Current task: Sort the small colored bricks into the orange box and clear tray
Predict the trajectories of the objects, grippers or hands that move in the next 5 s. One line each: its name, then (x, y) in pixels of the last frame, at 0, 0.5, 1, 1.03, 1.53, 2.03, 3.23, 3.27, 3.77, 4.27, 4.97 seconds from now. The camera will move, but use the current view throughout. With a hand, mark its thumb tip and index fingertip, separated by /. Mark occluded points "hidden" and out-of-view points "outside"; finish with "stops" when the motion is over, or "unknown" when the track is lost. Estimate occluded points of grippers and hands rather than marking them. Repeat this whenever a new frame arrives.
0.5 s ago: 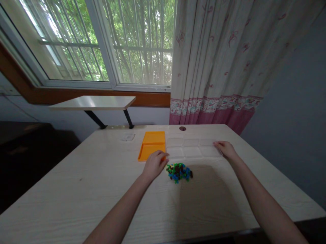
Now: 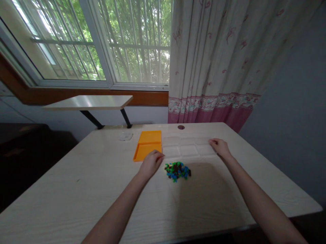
small clear box with white label: (126, 136) (126, 136) (126, 136) (126, 136) (126, 136) (126, 137) (179, 157) (179, 157) (180, 160) (182, 163) (179, 152)
left hand: (163, 157)/(165, 157) (158, 158)/(160, 159) (158, 158)/(159, 159) (158, 158)/(159, 159) (141, 143)/(142, 139) (122, 142)/(125, 134) (178, 163)/(173, 152) (178, 163)/(173, 153) (180, 169)/(177, 153) (176, 171)/(176, 154) (176, 164)/(169, 152)
right hand: (210, 141)/(209, 142) (207, 142)/(206, 142) (207, 141)/(206, 142) (207, 141)/(206, 142) (209, 140)/(209, 141) (212, 138)/(210, 138) (182, 165)/(179, 153) (182, 166)/(178, 153) (189, 151)/(186, 151) (186, 148)/(188, 156) (185, 167)/(187, 139)

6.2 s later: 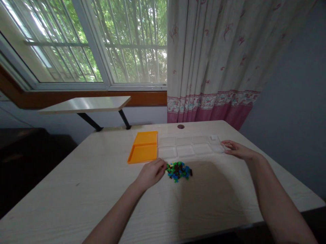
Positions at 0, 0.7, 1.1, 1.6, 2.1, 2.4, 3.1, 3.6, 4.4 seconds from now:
right hand: (226, 151)/(221, 144) (225, 151)/(221, 143) (203, 151)/(202, 152) (218, 144)/(216, 144) (220, 151)/(219, 152) (221, 151)/(219, 151) (221, 151)/(219, 152) (221, 148)/(221, 145) (221, 148)/(219, 140)

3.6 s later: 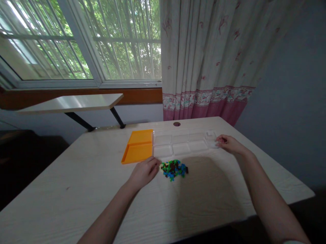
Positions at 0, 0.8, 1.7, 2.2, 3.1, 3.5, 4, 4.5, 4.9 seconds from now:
long dark brown brick: (187, 170) (187, 170) (187, 170) (187, 170) (187, 169) (191, 164) stops
left hand: (157, 166)/(161, 166) (157, 166)/(161, 166) (157, 167)/(161, 167) (157, 167)/(161, 166) (158, 167)/(161, 167) (158, 168)/(161, 167) (163, 170)/(166, 168) (176, 161)/(178, 158) (170, 161)/(172, 157)
right hand: (216, 144)/(217, 142) (217, 145)/(215, 136) (217, 144)/(216, 136) (218, 139)/(217, 134) (189, 178)/(188, 168) (189, 172)/(189, 169) (182, 168)/(183, 170) (179, 157)/(180, 162) (180, 160)/(179, 163)

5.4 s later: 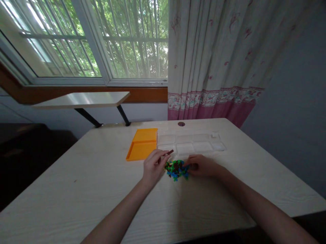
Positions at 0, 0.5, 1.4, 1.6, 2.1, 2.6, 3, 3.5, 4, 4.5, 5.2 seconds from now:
flat brown brick: (171, 152) (171, 153) (151, 148) (149, 151) stops
small blue brick: hidden hidden hidden hidden hidden (179, 164) (167, 152) (167, 152) (162, 150) (163, 155) (163, 155)
left hand: (168, 156)/(169, 153) (169, 158)/(169, 154) (148, 147)/(146, 146) (156, 149)/(156, 147) (177, 170)/(179, 167) (176, 166)/(178, 164) (166, 155)/(165, 153) (166, 155)/(166, 152) (160, 151)/(159, 149) (175, 166)/(177, 164) (177, 169)/(179, 166)
right hand: (190, 172)/(183, 168) (189, 171)/(184, 168) (187, 165)/(185, 163) (186, 164)/(184, 162) (183, 169)/(182, 166) (184, 167)/(184, 164) (187, 169)/(184, 168) (186, 171)/(181, 168) (186, 171)/(182, 169) (186, 170)/(183, 168) (184, 168)/(182, 165)

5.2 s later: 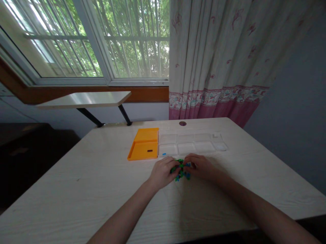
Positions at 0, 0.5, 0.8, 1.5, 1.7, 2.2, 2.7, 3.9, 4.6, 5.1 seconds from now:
small green brick: (182, 166) (182, 163) (192, 149) (195, 145) (194, 144) (191, 152) stops
left hand: (179, 169)/(180, 166) (178, 167)/(179, 165) (165, 161)/(167, 161) (164, 165)/(165, 166) (163, 167)/(165, 168) (161, 166)/(164, 164) (163, 165)/(163, 168) (171, 165)/(172, 164) (173, 163)/(174, 165) (179, 167)/(178, 168)
right hand: (185, 168)/(184, 165) (186, 166)/(184, 164) (196, 151)/(194, 149) (199, 148)/(198, 145) (197, 147)/(197, 145) (196, 148)/(194, 146) (195, 149)/(194, 149) (190, 156)/(188, 157) (188, 162)/(186, 162) (180, 170)/(180, 170)

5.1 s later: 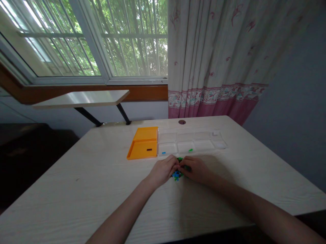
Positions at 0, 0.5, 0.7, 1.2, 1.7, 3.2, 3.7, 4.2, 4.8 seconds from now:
small cream brick: hidden hidden (187, 157) (196, 143) (196, 144) (202, 144) (202, 144) hidden hidden
small yellow brick: hidden hidden hidden hidden hidden (179, 164) (179, 165) (200, 141) (201, 142)
left hand: (179, 166)/(178, 166) (178, 166)/(178, 164) (170, 158)/(172, 158) (170, 161)/(172, 160) (170, 161)/(172, 161) (176, 164)/(177, 165) (177, 165)/(178, 165) (176, 166)/(180, 160) (176, 166)/(181, 162)
right hand: (180, 169)/(180, 169) (180, 167)/(180, 167) (187, 158)/(186, 158) (197, 146)/(196, 146) (197, 147)/(196, 147) (182, 165)/(180, 165) (181, 167)/(180, 166) (201, 142)/(200, 141) (202, 143)/(201, 142)

